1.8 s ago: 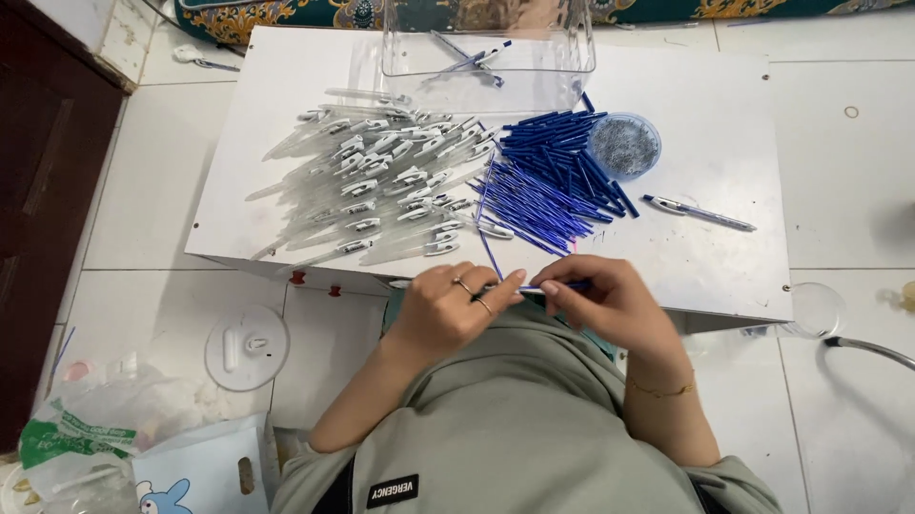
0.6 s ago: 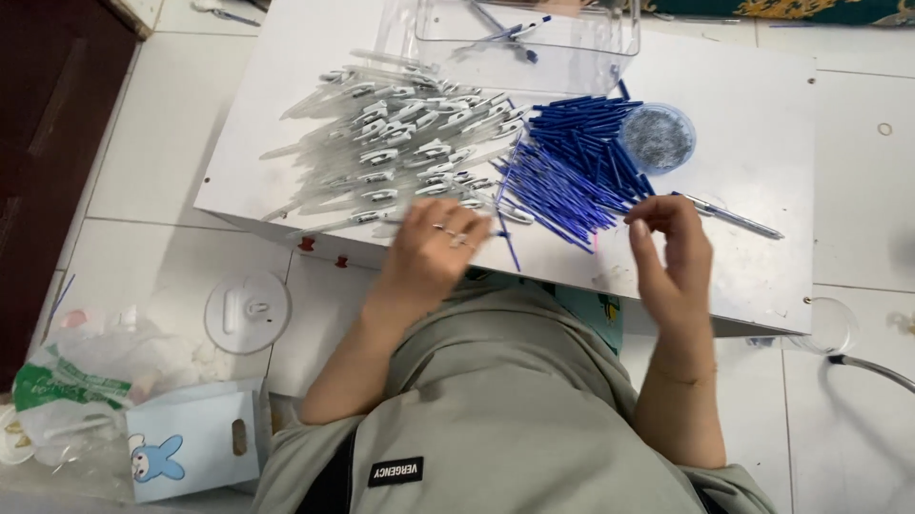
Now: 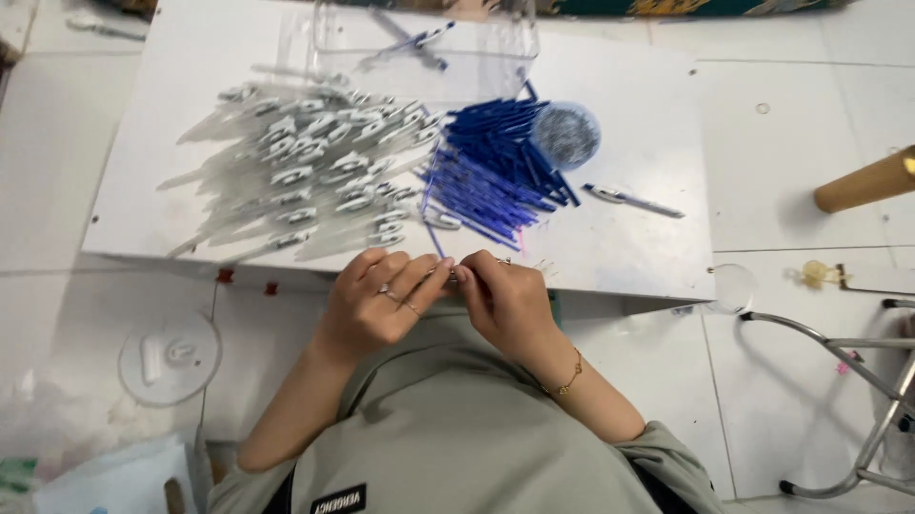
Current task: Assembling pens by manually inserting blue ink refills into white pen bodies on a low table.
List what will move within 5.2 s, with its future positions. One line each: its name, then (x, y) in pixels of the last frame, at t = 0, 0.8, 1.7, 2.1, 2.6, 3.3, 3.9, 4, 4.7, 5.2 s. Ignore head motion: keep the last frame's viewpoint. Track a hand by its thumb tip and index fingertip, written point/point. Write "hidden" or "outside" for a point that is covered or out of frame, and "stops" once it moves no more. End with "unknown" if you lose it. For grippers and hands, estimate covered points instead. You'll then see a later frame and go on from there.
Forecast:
clear pen body with white clip: (455, 271) (656, 181) (466, 22) (466, 22) (466, 22) (466, 22) (466, 22) (466, 22) hidden hidden
thin blue ink refill: (435, 243) (435, 243) (435, 243) (435, 243) (435, 243) (438, 249) (443, 264) (447, 262) (439, 269) (419, 240)
clear pen body with white clip: (420, 214) (420, 214) (420, 214) (420, 214) (420, 214) (420, 214) (420, 214) (425, 214) (437, 224) (439, 214)
left hand: (453, 279)/(450, 264) (375, 231)/(372, 226) (403, 238)/(397, 231) (410, 240)/(401, 231) (425, 248)/(435, 246) (434, 241)/(441, 247) (435, 248)/(452, 253) (441, 253)/(458, 257) (446, 282)/(455, 264) (431, 247)/(433, 229)
right hand: (462, 272)/(463, 281) (723, 193)/(697, 228) (548, 159)/(549, 149) (529, 169)/(534, 160) (544, 173)/(543, 162) (504, 233)/(510, 215) (508, 217)/(498, 218) (511, 218)/(496, 217) (500, 226)/(492, 222) (489, 232)/(474, 235)

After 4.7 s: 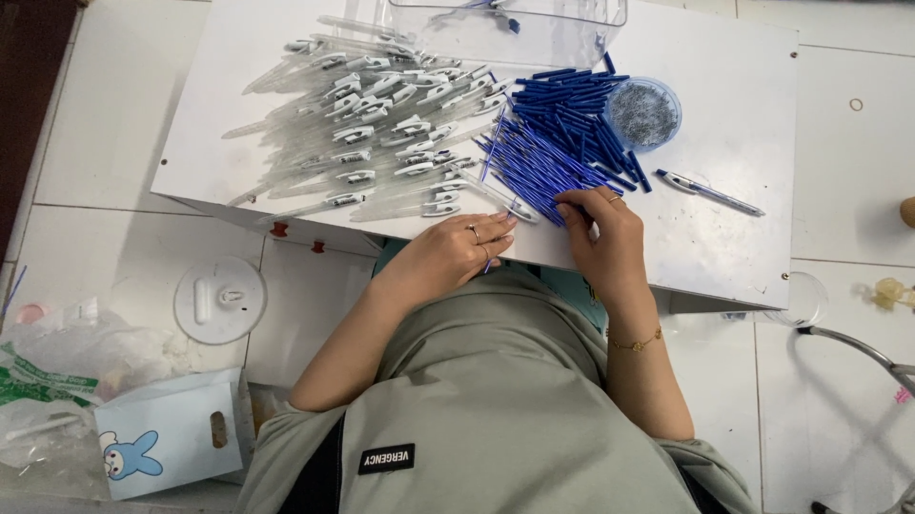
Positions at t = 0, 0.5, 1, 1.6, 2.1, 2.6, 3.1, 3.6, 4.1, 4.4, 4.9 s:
thin blue ink refill: (495, 246) (483, 213) (484, 221) (482, 222) (464, 219) (508, 233) (517, 244) (517, 240) (534, 244) (632, 208) (793, 148)
dark blue plastic sleeve: hidden (547, 212) (563, 225) (558, 231) (516, 249) (562, 233) (577, 245) (588, 245) (580, 249) (677, 216) (795, 197)
left hand: (500, 259)/(511, 242) (494, 221)/(499, 202) (469, 210)/(487, 202) (466, 215)/(485, 206) (500, 237)/(508, 234) (480, 241)/(467, 256) (483, 231)/(475, 240) (479, 227)/(475, 234) (515, 233)/(506, 242) (628, 154)/(679, 143) (613, 90)/(629, 112)
right hand: (565, 206)/(558, 202) (554, 212)/(538, 213) (550, 221)/(536, 215) (542, 227)/(528, 220) (514, 254)/(500, 221) (559, 234)/(543, 220) (551, 243)/(551, 235) (562, 245)/(563, 237) (552, 246)/(553, 243) (657, 194)/(643, 195) (805, 199)/(795, 191)

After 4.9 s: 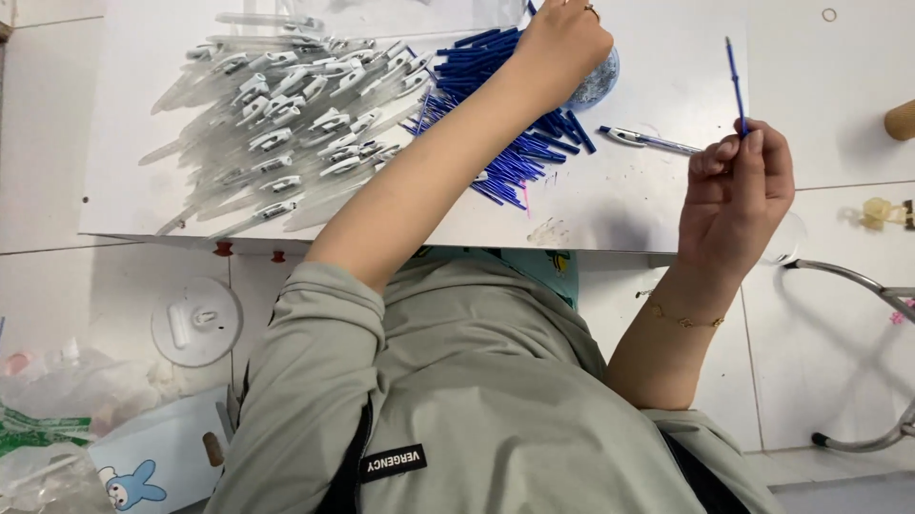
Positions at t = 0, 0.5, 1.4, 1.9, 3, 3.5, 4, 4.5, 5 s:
thin blue ink refill: (735, 83) (694, 91) (692, 90) (677, 90) (666, 93) (659, 94) stops
dark blue plastic sleeve: (743, 137) (714, 136) (711, 134) (700, 135) (693, 133) (688, 132) stops
left hand: (552, 43)/(572, 64) (553, 64)/(579, 59) (558, 73)/(582, 64) (548, 49)/(583, 41) (575, 69)/(574, 61) (561, 67)/(581, 50) (553, 52)/outside (555, 61)/(585, 51) (558, 55)/(585, 57)
right hand: (753, 137)/(743, 130) (723, 135)/(712, 133) (718, 133)/(708, 130) (707, 131)/(694, 128) (701, 132)/(690, 131) (696, 133)/(685, 129) stops

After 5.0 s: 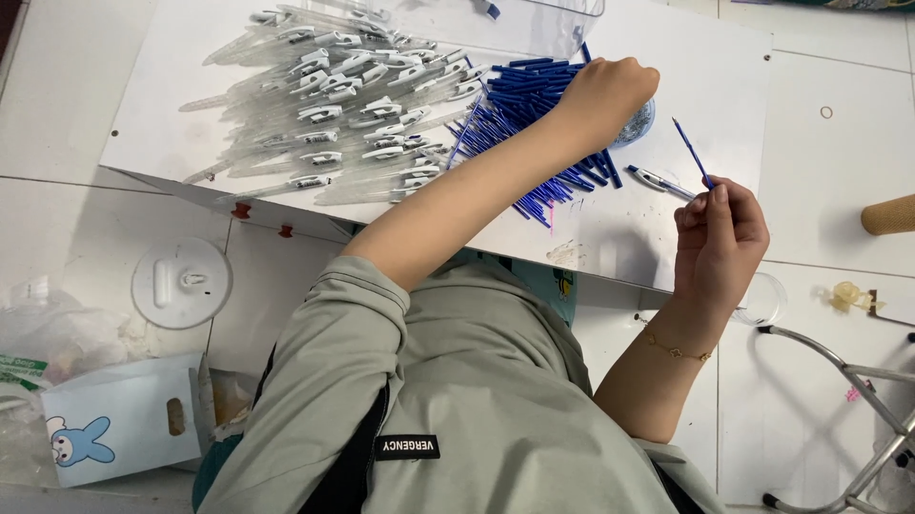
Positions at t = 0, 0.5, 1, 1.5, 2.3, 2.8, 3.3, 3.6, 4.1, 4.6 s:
thin blue ink refill: (691, 148) (685, 150) (692, 138) (692, 116) (668, 130) (680, 131) (686, 134) (668, 135) (662, 137) (676, 136)
dark blue plastic sleeve: (711, 186) (705, 186) (703, 178) (676, 158) (675, 168) (680, 169) (682, 171) (673, 171) (672, 174) (680, 173)
left hand: (598, 97)/(625, 103) (594, 95)/(626, 103) (611, 92)/(629, 111) (653, 166)/(654, 159) (642, 156)/(650, 148) (661, 155)/(652, 157) (649, 170)/(650, 171) (643, 158)/(632, 180) (641, 163)/(627, 171) (641, 169)/(635, 165)
right hand: (719, 187)/(707, 184) (713, 187)/(702, 184) (713, 178)/(699, 178) (682, 158)/(670, 150) (687, 173)/(678, 160) (690, 175)/(679, 164) (690, 176)/(679, 165) (685, 177)/(674, 164) (685, 177)/(675, 165) (693, 179)/(683, 166)

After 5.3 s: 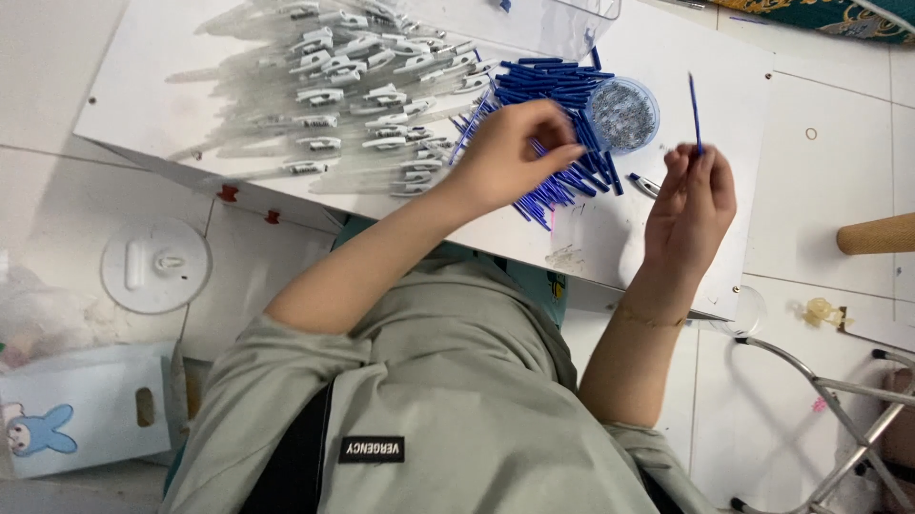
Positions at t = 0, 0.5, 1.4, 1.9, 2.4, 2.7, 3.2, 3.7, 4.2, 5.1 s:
thin blue ink refill: (695, 110) (645, 77) (540, 241) (523, 253) (517, 254) (503, 245) (546, 215) (560, 209) (558, 210) (545, 219)
dark blue plastic sleeve: (699, 154) (664, 118) (621, 263) (608, 272) (599, 271) (581, 263) (583, 231) (593, 224) (589, 224) (591, 233)
small metal spring: (590, 150) (452, 194) (469, 244) (473, 247) (473, 247) (466, 236) hidden hidden hidden hidden
clear pen body with white clip: (372, 187) (372, 187) (372, 187) (372, 187) (372, 187) (372, 187) (372, 187) (387, 190) (400, 196) (417, 190)
left hand: (580, 151)/(570, 146) (443, 196)/(436, 185) (453, 245)/(447, 238) (457, 248)/(451, 240) (461, 246)/(456, 244) (450, 228)/(454, 230) (411, 196)/(389, 120) (374, 194)/(374, 181) (395, 195)/(387, 189) (407, 179)/(403, 186)
right hand: (711, 157)/(703, 147) (674, 114)/(662, 110) (615, 256)/(603, 254) (598, 267)/(587, 259) (590, 266)/(579, 263) (565, 255)/(559, 257) (577, 222)/(565, 219) (600, 222)/(584, 213) (595, 222)/(578, 213) (585, 223)/(571, 221)

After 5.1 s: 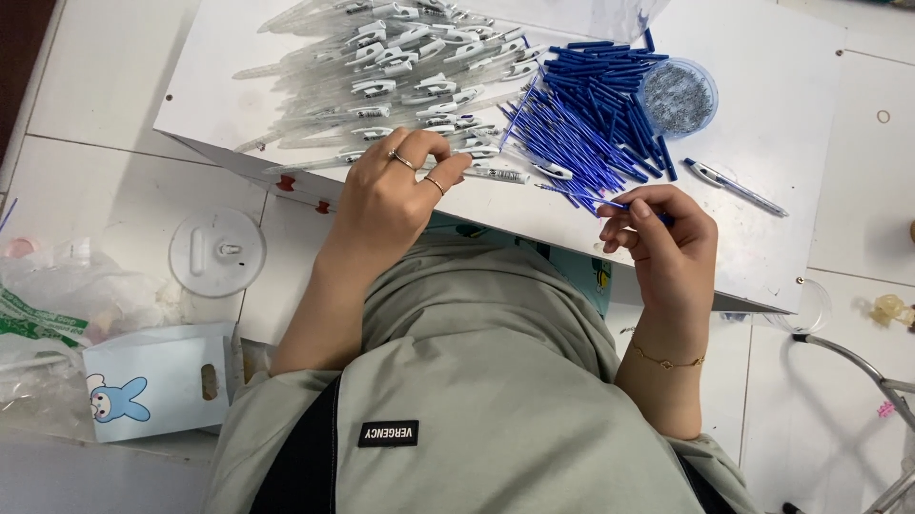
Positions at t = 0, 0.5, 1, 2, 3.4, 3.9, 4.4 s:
thin blue ink refill: (595, 200) (569, 213) hidden hidden hidden hidden hidden
dark blue plastic sleeve: (643, 213) (614, 222) (545, 229) hidden hidden hidden hidden
clear pen body with white clip: (469, 170) (493, 196) (511, 216) hidden hidden hidden hidden
left hand: (460, 160)/(456, 166) (488, 180)/(488, 186) (522, 203)/(526, 211) (459, 109)/(461, 89) (573, 293)/(634, 245) (546, 244)/(563, 190) (534, 208)/(539, 175)
right hand: (636, 203)/(621, 202) (599, 216)/(590, 212) (528, 281)/(541, 204) (652, 177)/(645, 168) (687, 109)/(693, 107) unknown

